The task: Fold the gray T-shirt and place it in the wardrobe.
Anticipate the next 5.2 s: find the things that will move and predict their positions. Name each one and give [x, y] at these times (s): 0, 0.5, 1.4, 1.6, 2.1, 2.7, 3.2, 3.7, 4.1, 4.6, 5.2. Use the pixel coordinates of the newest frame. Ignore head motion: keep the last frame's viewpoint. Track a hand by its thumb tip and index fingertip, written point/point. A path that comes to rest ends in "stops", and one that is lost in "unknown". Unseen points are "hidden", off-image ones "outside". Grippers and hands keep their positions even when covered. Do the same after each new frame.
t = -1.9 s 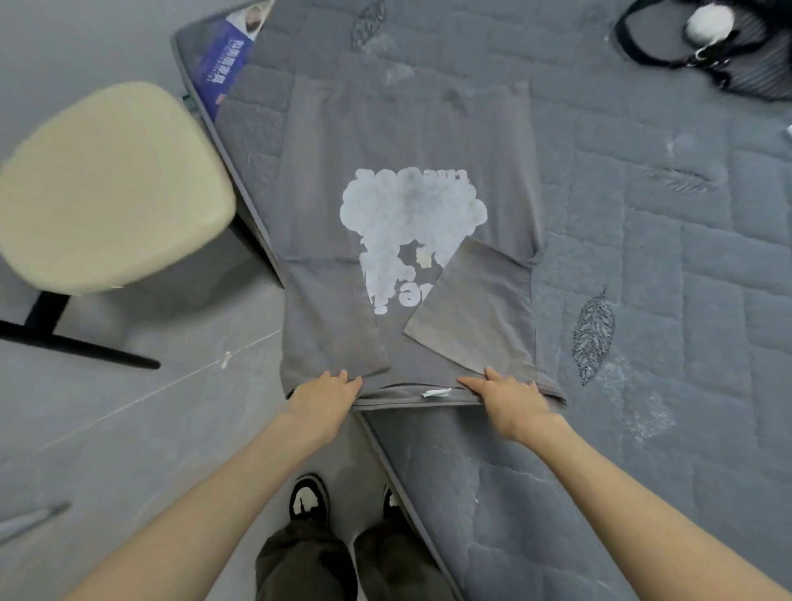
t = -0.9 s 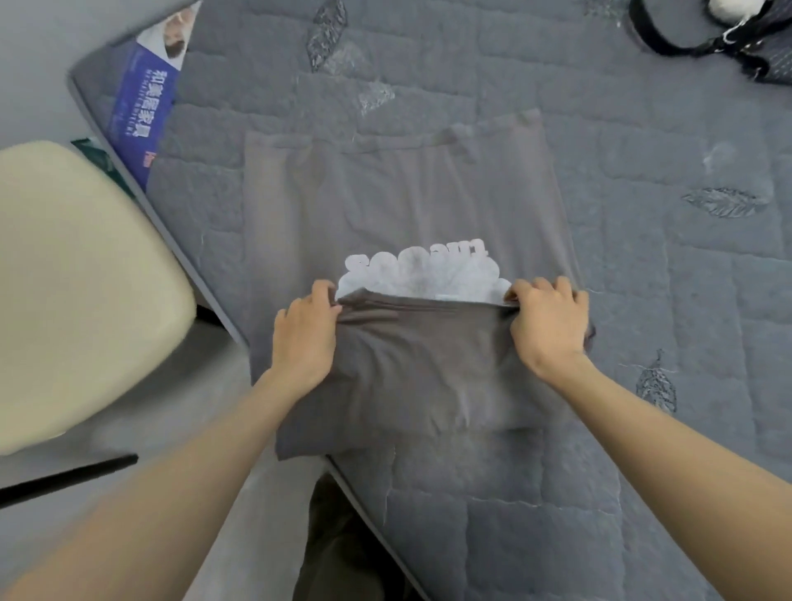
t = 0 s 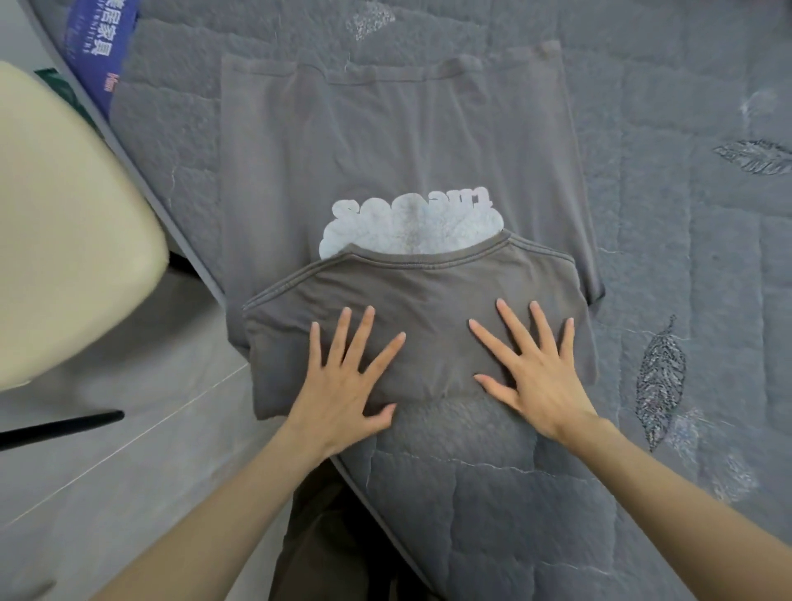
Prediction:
gray T-shirt: [411, 235] [416, 244] [442, 354] [423, 324] [414, 281] [429, 291] [444, 306] [451, 310] [539, 357] outside [671, 539]
left hand: [392, 403]/[395, 332] [335, 386]/[381, 334] [279, 397]/[285, 391] [276, 296]/[282, 296] [283, 212]/[296, 176] [434, 243]/[446, 208] [499, 222]/[464, 214] [512, 205]/[514, 137] [519, 238]/[578, 185] outside [528, 489]/[554, 480]
right hand: [476, 376]/[474, 322] [537, 374]/[490, 323] [621, 373]/[587, 354] [598, 290]/[574, 275] [537, 213]/[526, 185] [511, 322]/[524, 290] [501, 349]/[489, 360] [588, 377]/[652, 367] [691, 465]/[722, 405] outside outside

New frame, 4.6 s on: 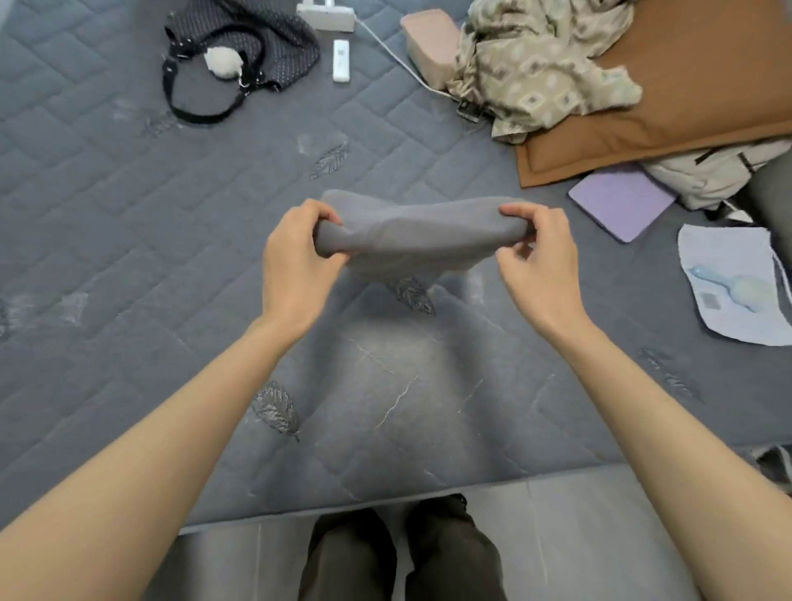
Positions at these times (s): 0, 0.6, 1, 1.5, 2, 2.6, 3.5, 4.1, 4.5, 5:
gray T-shirt: [421, 233] [432, 352] [440, 327] [439, 330] [435, 331] [414, 347] outside hidden hidden hidden
left hand: [344, 253]/[336, 227] [380, 403]/[372, 390] [398, 289]/[387, 288] [403, 295]/[381, 281] [392, 286]/[378, 299] [353, 302]/[351, 329] outside unknown
right hand: [510, 248]/[501, 209] [488, 407]/[485, 401] [494, 309]/[503, 319] [479, 314]/[493, 315] [477, 311]/[488, 324] [464, 310]/[470, 312] [237, 572]/[222, 533] unknown

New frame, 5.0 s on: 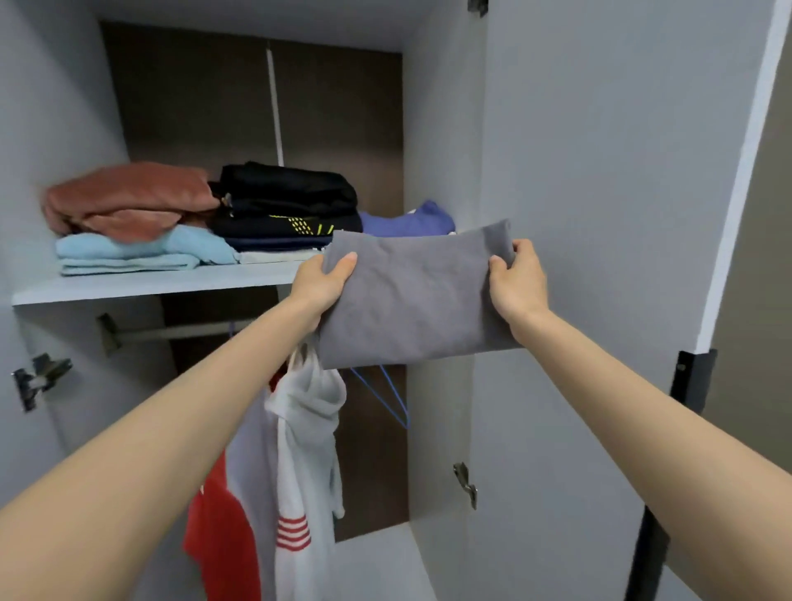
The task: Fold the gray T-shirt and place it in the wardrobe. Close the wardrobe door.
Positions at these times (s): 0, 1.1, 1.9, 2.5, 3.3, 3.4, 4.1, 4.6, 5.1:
gray T-shirt: [416, 295] [404, 219] [403, 231] [407, 222] stops
left hand: [353, 250]/[348, 260] [369, 197]/[369, 176] [385, 212]/[379, 211] [389, 198]/[387, 185] [416, 273]/[421, 245] [443, 291]/[450, 260] unknown
right hand: [499, 257]/[499, 252] [431, 189]/[427, 180] [409, 209]/[406, 207] [435, 199]/[423, 191] [484, 288]/[469, 269] [520, 313]/[502, 290] unknown

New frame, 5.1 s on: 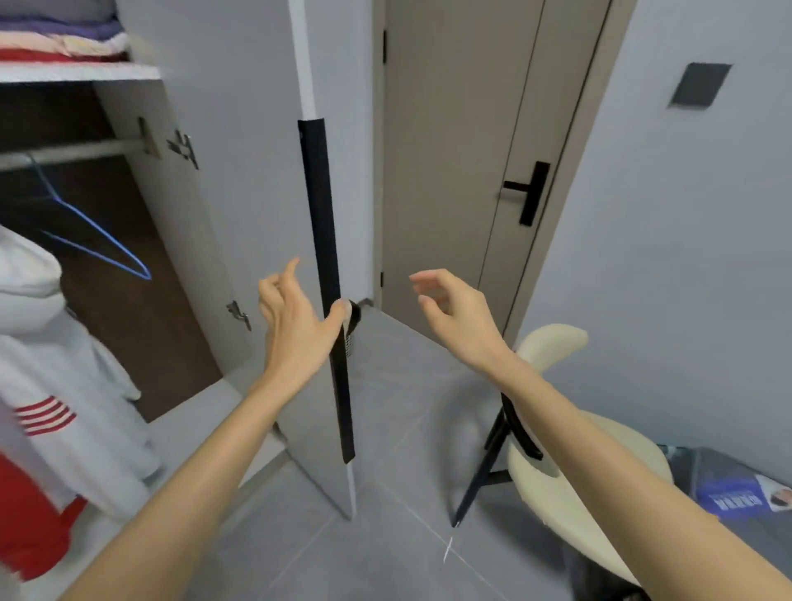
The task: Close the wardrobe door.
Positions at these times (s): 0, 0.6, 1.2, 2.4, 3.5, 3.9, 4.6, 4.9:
white wardrobe door with black handle: [260, 223] [270, 199] [199, 202] [30, 183] [19, 224] stops
left hand: [341, 300]/[295, 260] [339, 273]/[276, 224] [225, 310]/[181, 295] outside outside unknown
right hand: [425, 298]/[410, 281] [308, 208]/[327, 220] [180, 234]/[199, 252] outside outside unknown

